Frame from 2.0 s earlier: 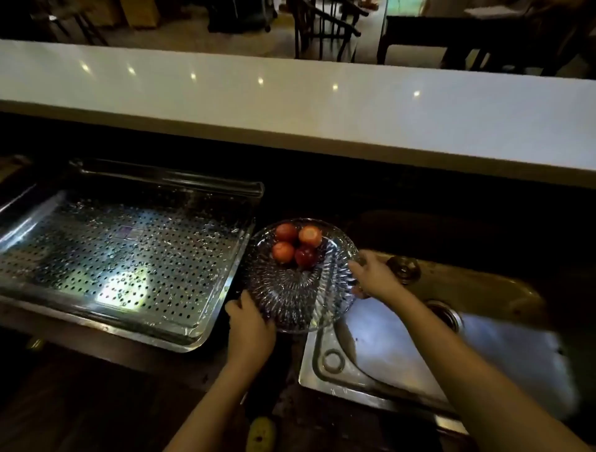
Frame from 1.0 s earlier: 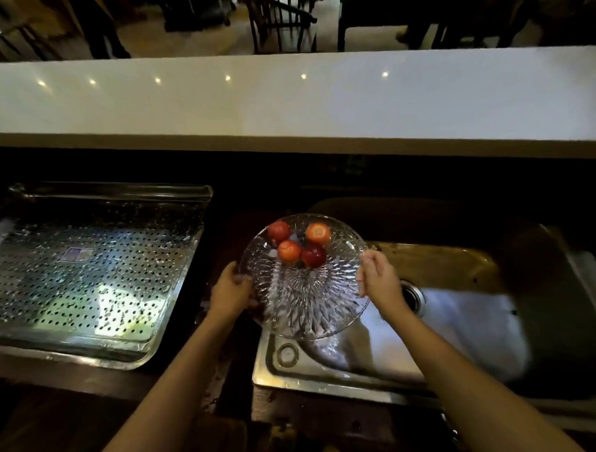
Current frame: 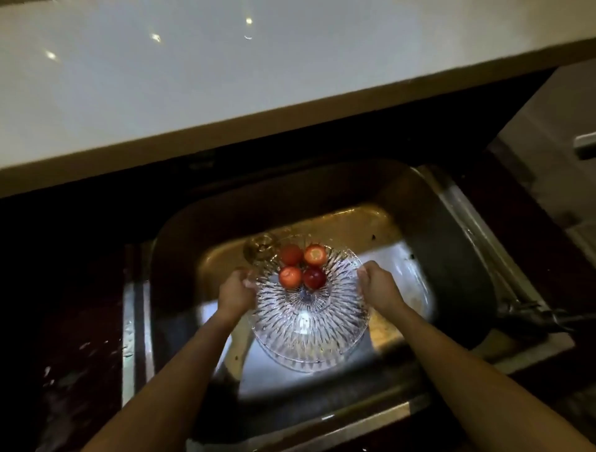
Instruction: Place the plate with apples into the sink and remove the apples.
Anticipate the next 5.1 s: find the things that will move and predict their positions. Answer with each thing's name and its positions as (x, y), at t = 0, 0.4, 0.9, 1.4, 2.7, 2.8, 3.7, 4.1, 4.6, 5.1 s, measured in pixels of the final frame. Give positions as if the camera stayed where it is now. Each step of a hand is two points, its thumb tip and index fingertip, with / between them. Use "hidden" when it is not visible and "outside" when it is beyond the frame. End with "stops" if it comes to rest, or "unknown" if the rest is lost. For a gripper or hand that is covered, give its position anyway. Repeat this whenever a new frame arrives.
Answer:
orange-red apple with a pale top: (315, 255) (314, 266) (315, 265) (312, 261) (97, 297) stops
red apple: (291, 255) (294, 259) (296, 260) (290, 263) (76, 333) stops
orange-red apple: (291, 277) (294, 285) (293, 286) (293, 286) (293, 286) (293, 286) (293, 286) (296, 287) (197, 299) (68, 386)
dark red apple: (314, 278) (315, 287) (314, 286) (314, 286) (314, 286) (314, 286) (314, 286) (314, 285) (227, 282) (96, 353)
left hand: (251, 287)/(249, 278) (255, 294)/(257, 282) (306, 263)/(294, 245) (295, 274)/(287, 247) (105, 333)/(67, 323) (106, 333)/(66, 319) (287, 311)/(285, 278) (296, 293)/(297, 274) (204, 317)/(198, 281) (90, 393)/(62, 366)
right hand: (362, 267)/(363, 276) (354, 274)/(361, 277) (321, 275)/(315, 249) (313, 273)/(308, 251) (104, 311)/(90, 278) (105, 312)/(89, 275) (316, 304)/(303, 271) (314, 298)/(308, 273) (231, 298)/(213, 273) (91, 376)/(82, 338)

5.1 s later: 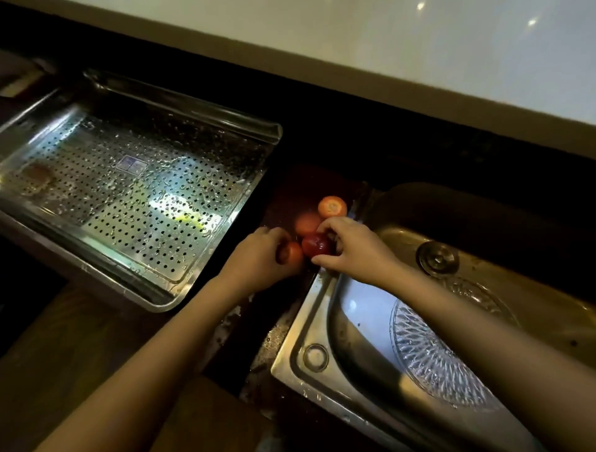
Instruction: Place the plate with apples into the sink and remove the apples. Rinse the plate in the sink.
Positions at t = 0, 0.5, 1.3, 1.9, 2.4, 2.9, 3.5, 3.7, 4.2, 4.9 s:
clear patterned glass plate: (452, 343) (452, 343) (452, 343) (452, 343) (454, 340) (467, 344) outside outside outside outside
left hand: (299, 269)/(290, 236) (295, 270)/(286, 238) (339, 251)/(342, 210) (440, 299)/(433, 284) (414, 312)/(412, 318) (434, 300)/(424, 290) (558, 277)/(567, 281) (588, 282)/(595, 285) outside outside
right hand: (310, 260)/(315, 229) (306, 262)/(317, 234) (372, 274)/(377, 234) (505, 359)/(508, 331) (506, 386)/(525, 383) (555, 400)/(562, 390) outside outside outside outside

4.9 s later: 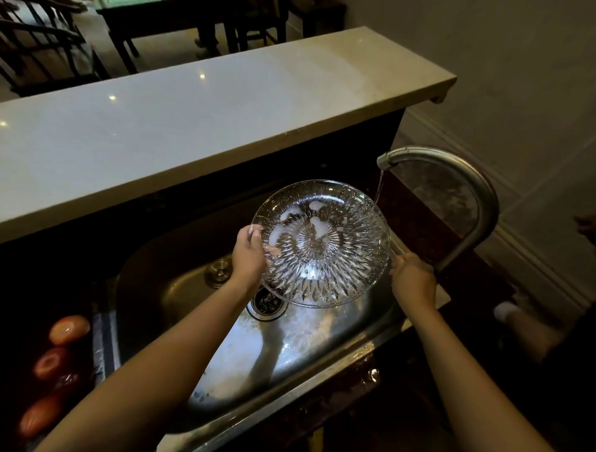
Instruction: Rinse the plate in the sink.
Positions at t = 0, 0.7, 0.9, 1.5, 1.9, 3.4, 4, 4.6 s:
clear patterned glass plate: (319, 243) (324, 237) (332, 234) (331, 234) (342, 235) (351, 226) (333, 221) (328, 222)
left hand: (257, 229)/(262, 227) (262, 223)/(265, 222) (276, 224)/(260, 211) (363, 211)/(368, 187) (328, 266)/(325, 231) (332, 208)/(333, 185) (387, 214)/(389, 185) (374, 254)/(377, 222)
right hand: (400, 254)/(399, 263) (398, 229)/(374, 243) (389, 230)/(375, 235) (401, 222)/(378, 232) (405, 223)/(383, 233) (425, 215)/(397, 225) (405, 210)/(377, 222) (397, 204)/(370, 217)

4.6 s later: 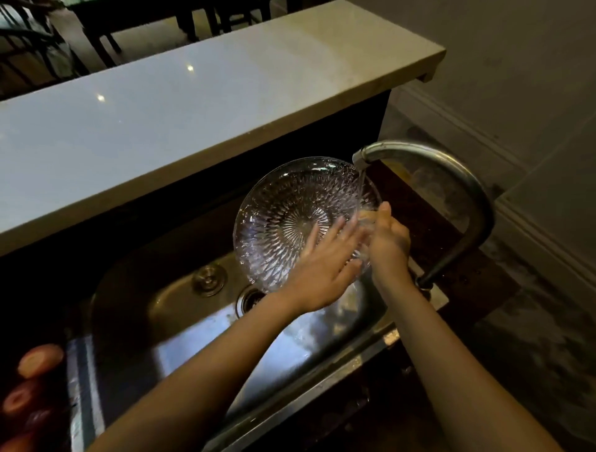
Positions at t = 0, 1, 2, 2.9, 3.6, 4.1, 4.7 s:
clear patterned glass plate: (307, 226) (284, 240) (284, 242) (289, 236) (335, 224) (331, 241) (316, 250)
left hand: (359, 260)/(362, 223) (225, 221)/(245, 221) (234, 252)/(225, 246) (229, 216)/(251, 219) (367, 209)/(361, 179) (301, 184)/(300, 183) (346, 174)/(345, 161)
right hand: (384, 202)/(353, 219) (330, 226)/(347, 194) (337, 209)/(330, 207) (345, 190)/(333, 213) (403, 187)/(380, 205) (402, 197)/(380, 220) (383, 205)/(360, 225)

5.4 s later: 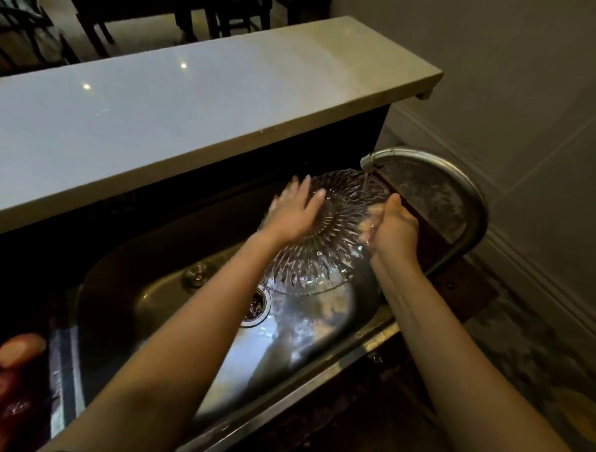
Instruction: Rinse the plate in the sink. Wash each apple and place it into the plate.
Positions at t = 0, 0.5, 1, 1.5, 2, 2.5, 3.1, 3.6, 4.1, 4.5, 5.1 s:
clear patterned glass plate: (326, 231) (295, 224) (304, 232) (321, 228) (282, 269) (224, 316) (208, 331) stops
orange-red apple with a pale top: (21, 350) (21, 350) (21, 350) (21, 350) (21, 350) (21, 350) (21, 350) (21, 350) (21, 350) (26, 337) (218, 219)
left hand: (323, 194)/(312, 174) (266, 225)/(271, 211) (264, 241)/(269, 239) (279, 241)/(285, 255) (230, 287)/(234, 288) (166, 343)/(174, 339) (162, 372)/(159, 373) (135, 367)/(134, 350) (99, 441)/(100, 405) (94, 434)/(95, 394) (192, 209)/(214, 218)
right hand: (394, 196)/(370, 209) (335, 184)/(330, 191) (362, 218)/(351, 229) (368, 198)/(366, 210) (337, 255)/(331, 258) (276, 299)/(273, 298) (252, 308)/(261, 305) (236, 308)/(247, 295) (32, 353)/(14, 317) (34, 347)/(20, 319) (224, 235)/(218, 198)

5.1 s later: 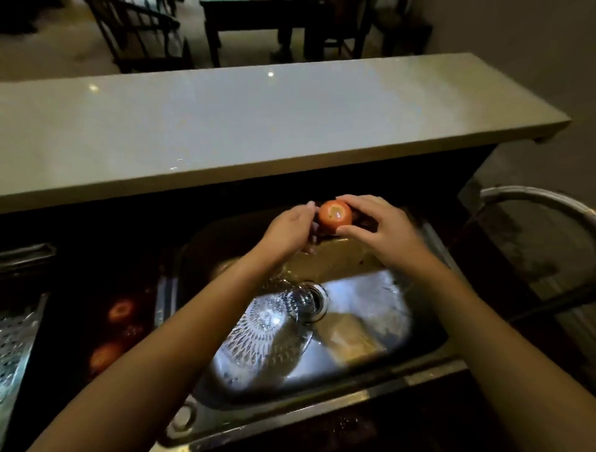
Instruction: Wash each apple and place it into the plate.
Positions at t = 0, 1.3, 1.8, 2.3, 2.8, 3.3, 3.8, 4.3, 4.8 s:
orange-red apple with a pale top: (334, 215) (457, 247) (456, 244) (440, 233) (453, 242) (446, 240) (419, 271) (392, 289) (288, 301)
left hand: (311, 202)/(322, 214) (467, 225)/(477, 235) (465, 222)/(476, 238) (432, 211)/(448, 236) (462, 251)/(463, 224) (443, 232)/(445, 235) (418, 261)/(418, 269) (392, 278)/(390, 287) (271, 303)/(262, 291)
right hand: (336, 231)/(336, 198) (471, 225)/(452, 226) (469, 223)/(449, 221) (443, 222)/(429, 219) (465, 222)/(439, 243) (434, 250)/(446, 220) (405, 278)/(419, 256) (381, 296)/(390, 276) (281, 313)/(284, 292)

